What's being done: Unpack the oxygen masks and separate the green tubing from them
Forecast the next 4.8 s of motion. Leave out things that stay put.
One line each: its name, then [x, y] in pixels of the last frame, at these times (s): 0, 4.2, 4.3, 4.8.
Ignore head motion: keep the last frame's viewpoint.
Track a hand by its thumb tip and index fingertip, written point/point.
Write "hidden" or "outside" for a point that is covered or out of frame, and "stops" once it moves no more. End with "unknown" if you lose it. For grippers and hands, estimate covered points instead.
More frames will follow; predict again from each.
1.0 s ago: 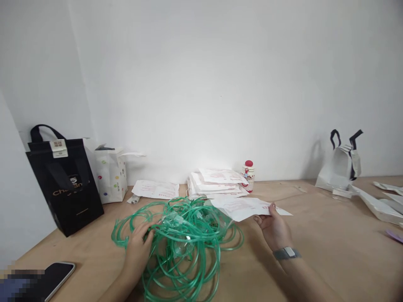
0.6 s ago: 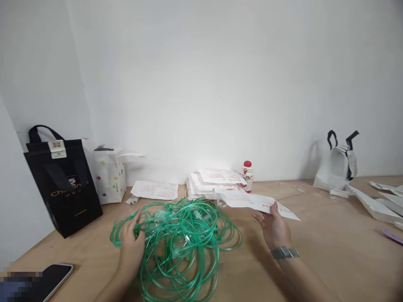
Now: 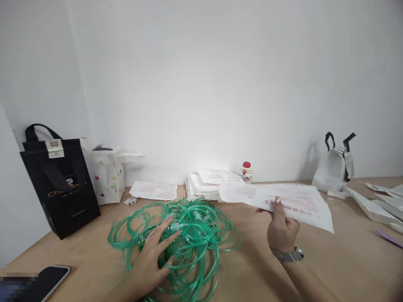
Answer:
white printed packaging pouch: [280, 202] [217, 184] stops
white printed packaging pouch: [154, 191] [154, 184] [153, 183] [153, 188]
tangle of green oxygen masks and tubing: [176, 241] [175, 229] stops
right hand: [272, 198]/[265, 206] [168, 203]/[163, 202] [168, 202]/[163, 197] [196, 202]/[189, 186]

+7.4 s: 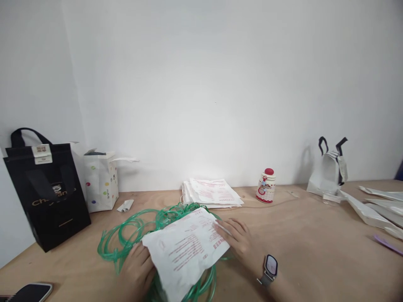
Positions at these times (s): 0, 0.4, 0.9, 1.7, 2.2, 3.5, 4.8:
white printed packaging pouch: [187, 250] [232, 211] [215, 191] [206, 184] [212, 189] stops
tangle of green oxygen masks and tubing: [154, 229] [172, 247] [173, 245] [171, 243] [169, 250] [167, 244] [170, 243]
single green oxygen tube: hidden hidden hidden hidden hidden [215, 221] [265, 218]
left hand: [158, 258]/[164, 251] [138, 243]/[147, 233] [136, 244]/[147, 224] [136, 242]/[148, 223] [117, 230]/[128, 218] [167, 262]/[173, 247] [156, 262]/[166, 251]
right hand: [227, 235]/[214, 227] [264, 214]/[256, 203] [245, 199]/[235, 192] [222, 196]/[222, 190] [204, 252]/[198, 234] [227, 227]/[226, 230] [282, 207]/[272, 218]

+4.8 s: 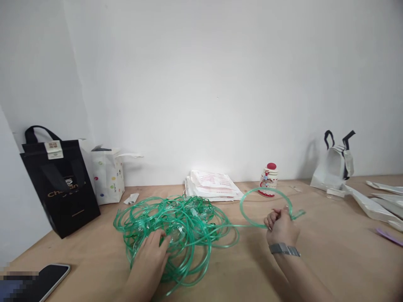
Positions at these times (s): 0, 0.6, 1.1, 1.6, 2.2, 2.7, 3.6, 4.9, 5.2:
single green oxygen tube: [266, 210] [243, 208] [221, 256] [221, 246] [253, 219] [221, 245] [229, 251] [234, 243] [241, 237]
left hand: [162, 249]/[170, 239] [171, 269]/[164, 274] [184, 269]/[180, 278] [171, 247]/[173, 231] [154, 233]/[152, 225] [156, 233]/[162, 226] [176, 254]/[187, 243] [156, 239]/[171, 228] [169, 246]/[178, 233]
right hand: [283, 200]/[272, 210] [262, 198]/[257, 209] [213, 257]/[202, 237] [221, 223]/[225, 229] [255, 204]/[258, 203] [209, 247]/[206, 226] [194, 251]/[192, 273] [204, 267]/[200, 275] [208, 235]/[208, 247]

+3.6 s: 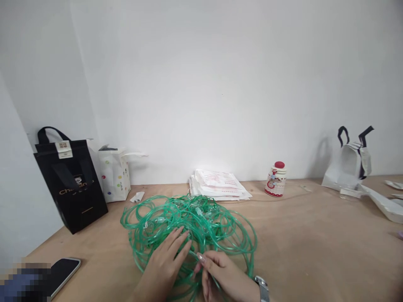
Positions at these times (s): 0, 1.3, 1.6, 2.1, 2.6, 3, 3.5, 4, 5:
tangle of green oxygen masks and tubing: [183, 230] [179, 225] [177, 224] [173, 225] [175, 226] [175, 229] [170, 229] [171, 230] [182, 238]
single green oxygen tube: [236, 252] [240, 244] [248, 238] [248, 238] [245, 236] [250, 237] [248, 230] [235, 223] [191, 198]
left hand: [182, 253]/[192, 242] [162, 237]/[176, 227] [174, 244]/[183, 232] [177, 244]/[181, 226] [187, 252]/[195, 244] [152, 222]/[162, 212] [184, 255]/[200, 244] [181, 255]/[195, 241] [166, 170]/[169, 190]
right hand: [200, 251]/[198, 272] [210, 267]/[206, 275] [214, 235]/[214, 247] [193, 207]/[196, 212] [199, 256]/[197, 264] [191, 264]/[192, 281] [232, 225]/[232, 215] unknown

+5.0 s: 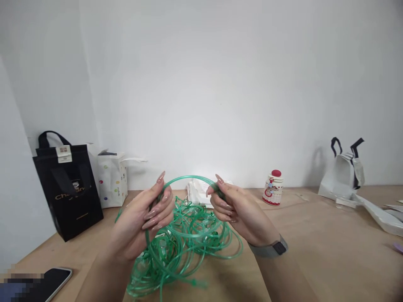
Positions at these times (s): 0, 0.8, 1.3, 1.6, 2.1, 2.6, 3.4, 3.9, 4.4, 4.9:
single green oxygen tube: [189, 206] [181, 207] [175, 210] [174, 212] [200, 196] [213, 207] [215, 193] [191, 194] [194, 199] [196, 201]
left hand: [165, 178]/[168, 198] [152, 192]/[146, 188] [155, 197]/[150, 189] [153, 198]/[147, 187] [173, 184]/[183, 190] [191, 195]/[197, 219] [188, 190]/[188, 210] [162, 199]/[152, 193] [166, 200]/[158, 193] [178, 200]/[177, 194]
right hand: [217, 178]/[210, 192] [237, 206]/[199, 181] [192, 251]/[170, 229] [163, 283]/[129, 255] [220, 179]/[218, 174] [223, 186]/[219, 176] [241, 169]/[245, 182] [222, 182]/[213, 182] [229, 177]/[215, 194] [212, 199]/[195, 219]

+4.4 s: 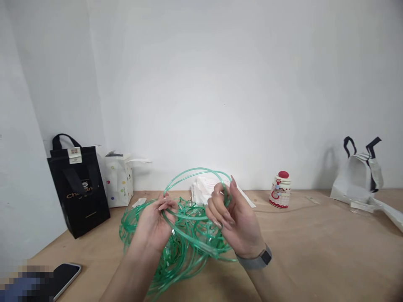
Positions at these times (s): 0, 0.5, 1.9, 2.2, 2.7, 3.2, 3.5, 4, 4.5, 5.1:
single green oxygen tube: [196, 200] [199, 202] [213, 220] [234, 194] [243, 204] [209, 217] [211, 217] [201, 222] [208, 226] [194, 230]
left hand: [169, 201]/[161, 194] [181, 200]/[180, 195] [188, 198]/[188, 211] [173, 204]/[170, 213] [160, 184]/[162, 192] [182, 195]/[186, 194] [188, 195]/[197, 198] [190, 194]/[176, 224] [178, 187]/[178, 207] [173, 200]/[180, 226]
right hand: [231, 178]/[217, 195] [214, 200]/[196, 220] [218, 192]/[215, 200] [257, 168]/[252, 175] [286, 170]/[285, 184] [216, 207]/[226, 208] [218, 194]/[230, 169] [207, 200]/[219, 213] [226, 180]/[222, 189] [213, 192]/[211, 199]

